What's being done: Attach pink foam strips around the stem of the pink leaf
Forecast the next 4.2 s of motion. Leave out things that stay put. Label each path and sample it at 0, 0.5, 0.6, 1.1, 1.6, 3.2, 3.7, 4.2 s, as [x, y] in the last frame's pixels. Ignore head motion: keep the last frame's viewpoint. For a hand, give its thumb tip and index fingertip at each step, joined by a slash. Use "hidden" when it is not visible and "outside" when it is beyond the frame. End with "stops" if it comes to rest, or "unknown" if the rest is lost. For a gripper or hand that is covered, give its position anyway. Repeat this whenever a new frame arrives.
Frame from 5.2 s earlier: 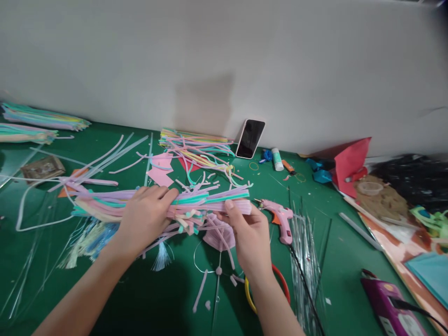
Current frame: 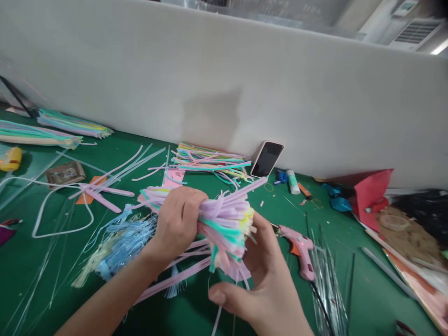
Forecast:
large multicolored pipe cleaner bundle: [197, 215] [208, 223] [209, 223] [210, 218] [203, 210] [199, 207] [175, 192] [124, 191]
single pink pipe cleaner: hidden hidden hidden hidden hidden [243, 249] [259, 226] [293, 247]
left hand: [200, 206]/[210, 201] [219, 220]/[223, 213] [219, 220]/[221, 214] [216, 221]/[225, 213] [207, 216]/[221, 205] [214, 208]/[220, 200] [185, 194]/[199, 185] [164, 187]/[178, 183]
right hand: [206, 287]/[239, 211] [215, 265]/[240, 213] [232, 262]/[252, 219] [253, 260]/[250, 258] [257, 257]/[249, 249] [252, 240]/[245, 240] [298, 241]/[298, 243] [348, 268]/[345, 273]

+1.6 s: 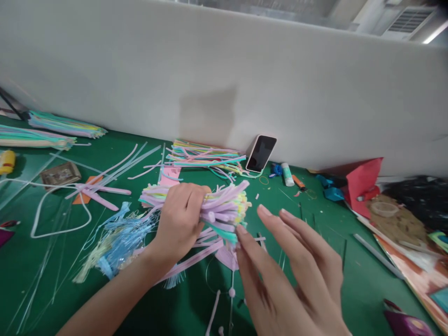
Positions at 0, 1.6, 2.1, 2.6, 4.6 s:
large multicolored pipe cleaner bundle: [196, 203] [193, 200] [168, 187] [119, 187] [200, 205]
single pink pipe cleaner: hidden [233, 236] [249, 214] [285, 235] hidden
left hand: [201, 208]/[213, 197] [207, 200]/[212, 192] [178, 188]/[192, 179] [159, 182]/[173, 179] [203, 196]/[211, 198]
right hand: [247, 242]/[237, 233] [242, 227]/[235, 227] [285, 225]/[285, 227] [336, 251]/[332, 256] [223, 230]/[227, 227]

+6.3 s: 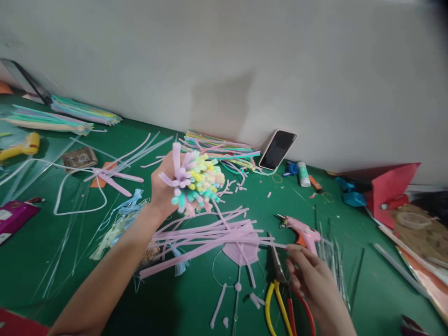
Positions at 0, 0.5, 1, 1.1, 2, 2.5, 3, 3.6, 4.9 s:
large multicolored pipe cleaner bundle: hidden hidden [206, 187] [211, 192] [228, 196] [222, 193] [220, 198] [232, 204] [228, 208]
right hand: [287, 243]/[286, 248] [287, 238]/[287, 236] [238, 238]/[254, 204] [219, 236]/[248, 188] [237, 204]/[240, 203] [261, 219]/[286, 205] [272, 224]/[279, 216] [232, 224]/[236, 209] [219, 242]/[240, 198]

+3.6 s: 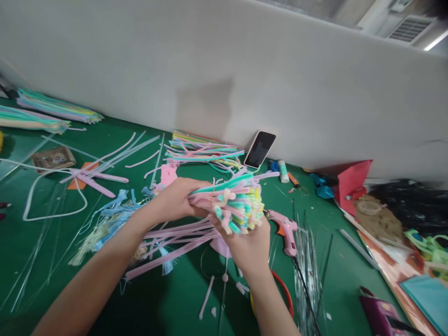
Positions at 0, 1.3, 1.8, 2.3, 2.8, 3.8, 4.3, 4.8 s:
large multicolored pipe cleaner bundle: [217, 199] [212, 202] [212, 205] [212, 209] [221, 187] [200, 148] stops
left hand: [212, 211]/[204, 203] [197, 201]/[199, 206] [203, 200]/[205, 199] [207, 199]/[214, 197] [204, 188]/[212, 177] [201, 190]/[193, 191] [195, 200]/[191, 199] [185, 217]/[174, 225]
right hand: [216, 217]/[220, 203] [202, 230]/[222, 191] [213, 262]/[234, 186] [193, 247]/[252, 179] [251, 194]/[268, 190] [219, 202]/[218, 204] [214, 184]/[211, 186] [240, 170]/[237, 173]

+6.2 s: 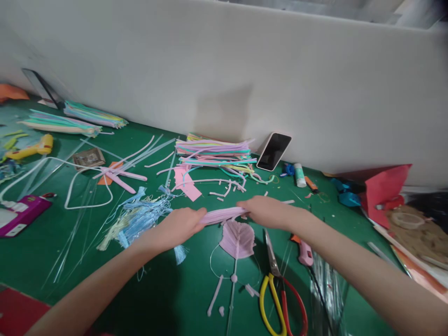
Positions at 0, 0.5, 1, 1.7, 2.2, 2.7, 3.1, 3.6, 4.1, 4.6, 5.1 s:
bunch of pink pipe cleaners: [221, 215] [261, 204] [234, 202] [243, 210] [204, 208] [207, 203] [207, 205] [207, 205] [209, 205] stops
short pink pipe cleaner: [210, 181] [210, 181] [210, 181] [210, 181] [210, 181] [208, 180] [202, 165] [205, 179] hidden hidden hidden
left hand: [207, 224]/[203, 223] [185, 208]/[177, 218] [191, 198]/[183, 172] [151, 206]/[150, 195] [202, 229]/[206, 203] [203, 208]/[203, 200] [189, 185]/[188, 172] [193, 182]/[191, 186] [189, 205]/[186, 207] [191, 206]/[187, 207] [185, 207]/[178, 208]
right hand: [248, 213]/[243, 218] [296, 218]/[304, 227] [258, 231]/[260, 239] [271, 234]/[274, 242] [225, 211]/[216, 205] [223, 179]/[223, 179] [222, 168]/[220, 166] [226, 177]/[219, 176] [252, 190]/[250, 188] [232, 201]/[234, 204] [253, 204]/[253, 208]

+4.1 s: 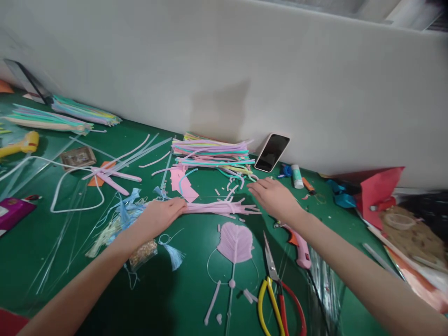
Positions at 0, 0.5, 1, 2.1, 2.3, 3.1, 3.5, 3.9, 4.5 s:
single pink pipe cleaner: hidden hidden hidden hidden hidden hidden [244, 272] [333, 284] [337, 326]
scissors with yellow and red handles: [273, 276] [273, 276] [273, 276] [277, 283] [287, 280] [293, 276] stops
left hand: [185, 208]/[183, 210] [188, 210]/[184, 210] [181, 210]/[174, 211] [226, 261]/[227, 252] [227, 291]/[231, 271] [209, 220]/[213, 220] [232, 277]/[238, 273] [210, 261]/[211, 262] [224, 241]/[221, 223]
right hand: [251, 192]/[249, 191] [230, 204]/[232, 206] [251, 206]/[251, 211] [278, 292]/[287, 303] [289, 291]/[300, 307] [264, 300]/[246, 284] [263, 264]/[250, 264] [334, 284]/[323, 277] [387, 289]/[389, 325]

